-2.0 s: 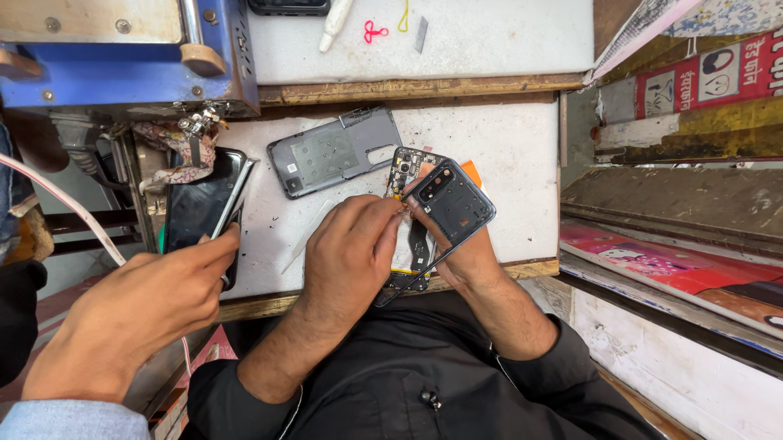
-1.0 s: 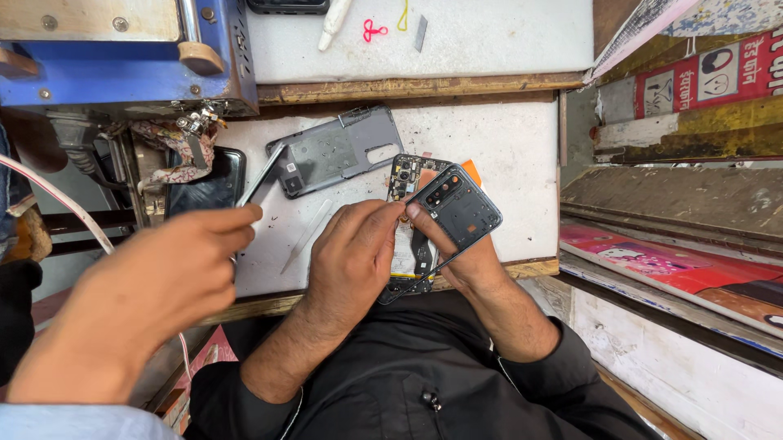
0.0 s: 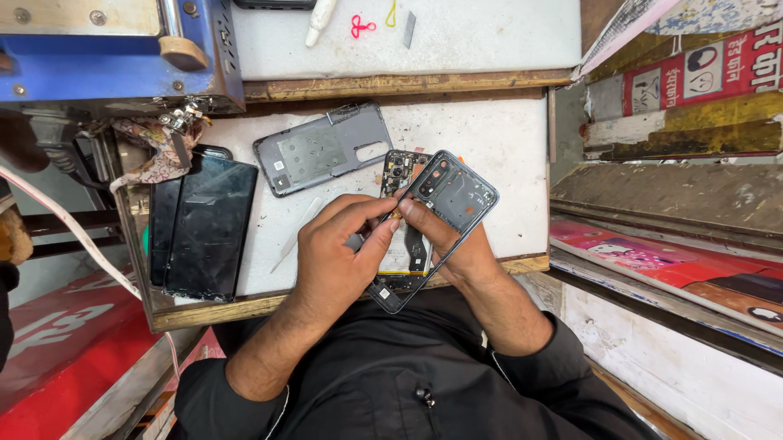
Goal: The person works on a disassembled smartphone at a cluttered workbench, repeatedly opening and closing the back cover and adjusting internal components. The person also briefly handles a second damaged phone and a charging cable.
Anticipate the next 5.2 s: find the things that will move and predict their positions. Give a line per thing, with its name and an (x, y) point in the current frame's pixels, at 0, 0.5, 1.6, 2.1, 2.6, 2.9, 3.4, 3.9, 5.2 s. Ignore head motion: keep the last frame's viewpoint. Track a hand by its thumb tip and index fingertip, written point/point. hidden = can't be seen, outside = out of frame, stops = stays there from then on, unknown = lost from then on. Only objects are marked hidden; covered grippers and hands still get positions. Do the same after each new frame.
dark phone midframe with camera cover: (431, 231) (432, 229) (422, 235) (421, 234) (423, 233) (427, 234) (422, 231) (427, 227) (380, 224)
opened smartphone body with exposed battery: (407, 224) (410, 221) (412, 220) (413, 220) (414, 222) (415, 220) (414, 217) (416, 210) (411, 221)
left hand: (392, 223)/(391, 201) (388, 222)/(390, 196) (389, 220)/(390, 202) (392, 222)/(391, 202) (394, 223)/(392, 201) (394, 223)/(390, 201) (392, 226)/(393, 200) (390, 223)/(392, 196) (369, 208)/(369, 187)
right hand: (408, 207)/(411, 185) (410, 202)/(413, 185) (405, 211)/(409, 192) (404, 210)/(412, 188) (402, 211)/(413, 192) (405, 212)/(412, 188) (405, 204)/(412, 181) (408, 204)/(415, 175) (413, 202)/(454, 130)

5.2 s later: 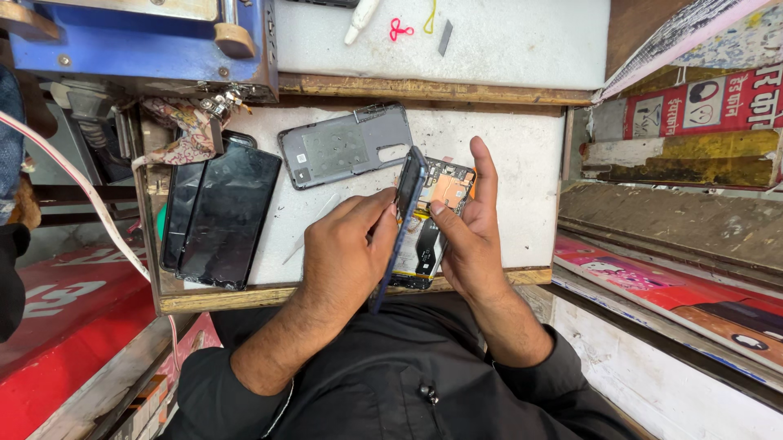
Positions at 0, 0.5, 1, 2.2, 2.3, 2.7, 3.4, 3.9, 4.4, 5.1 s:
dark phone midframe with camera cover: (400, 224) (434, 233) (435, 236) (419, 280) (415, 291) (439, 265) (412, 302) (412, 307) (413, 288) (406, 176)
opened smartphone body with exposed battery: (428, 224) (432, 235) (433, 239) (416, 283) (413, 295) (437, 268) (412, 302) (412, 307) (413, 287) (406, 176)
left hand: (391, 207)/(393, 187) (402, 221)/(399, 199) (410, 233)/(409, 206) (405, 272)/(406, 253) (406, 275)/(405, 261) (386, 278)/(393, 254) (399, 263)/(401, 256) (393, 271)/(395, 267) (389, 260)/(398, 256) (401, 181)/(407, 162)
right hand: (433, 205)/(477, 139) (507, 196)/(472, 148) (465, 204)/(454, 172) (447, 232)/(445, 236) (446, 247)/(442, 248) (489, 234)/(475, 231) (439, 256)/(410, 256) (453, 271)/(419, 260) (435, 262)/(414, 248) (421, 216)/(424, 181)

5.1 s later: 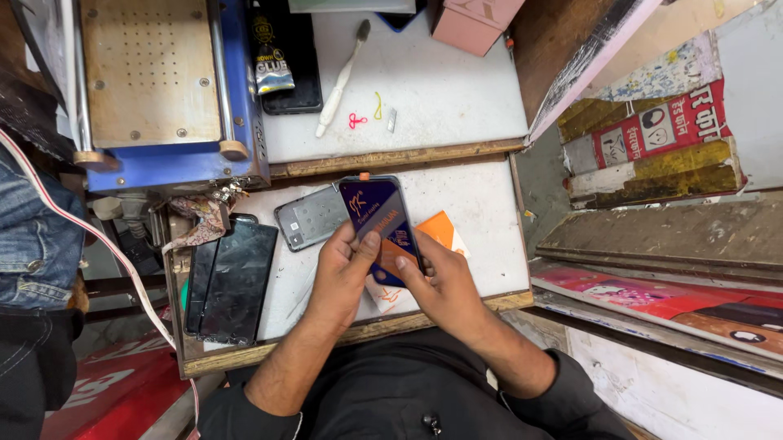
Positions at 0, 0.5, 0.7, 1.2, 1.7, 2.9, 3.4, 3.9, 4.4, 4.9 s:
dark phone midframe with camera cover: (382, 230) (375, 237) (376, 229) (377, 227) (374, 232) (418, 263) (424, 260) (423, 258) (429, 256) (420, 262)
opened smartphone body with exposed battery: (382, 230) (375, 237) (377, 229) (380, 225) (380, 238) (422, 259) (424, 260) (423, 258) (433, 256) (426, 261)
replacement screen with blue and orange film: (382, 231) (373, 244) (362, 242) (358, 249) (369, 267) (446, 261) stops
left hand: (377, 235)/(383, 218) (392, 263)/(365, 200) (383, 262)/(345, 202) (349, 257)/(320, 222) (336, 259)/(343, 226) (416, 254)/(398, 266) (426, 256)/(409, 257) (416, 289)/(408, 271) (397, 269)/(395, 254) (392, 274)/(389, 267)
right hand: (400, 262)/(398, 232) (399, 290)/(394, 237) (417, 261)/(410, 226) (415, 246)/(414, 224) (396, 240)/(402, 232) (462, 223)/(424, 222) (460, 223)/(423, 231) (462, 222)/(448, 250) (469, 241)/(446, 238) (463, 234)/(446, 238)

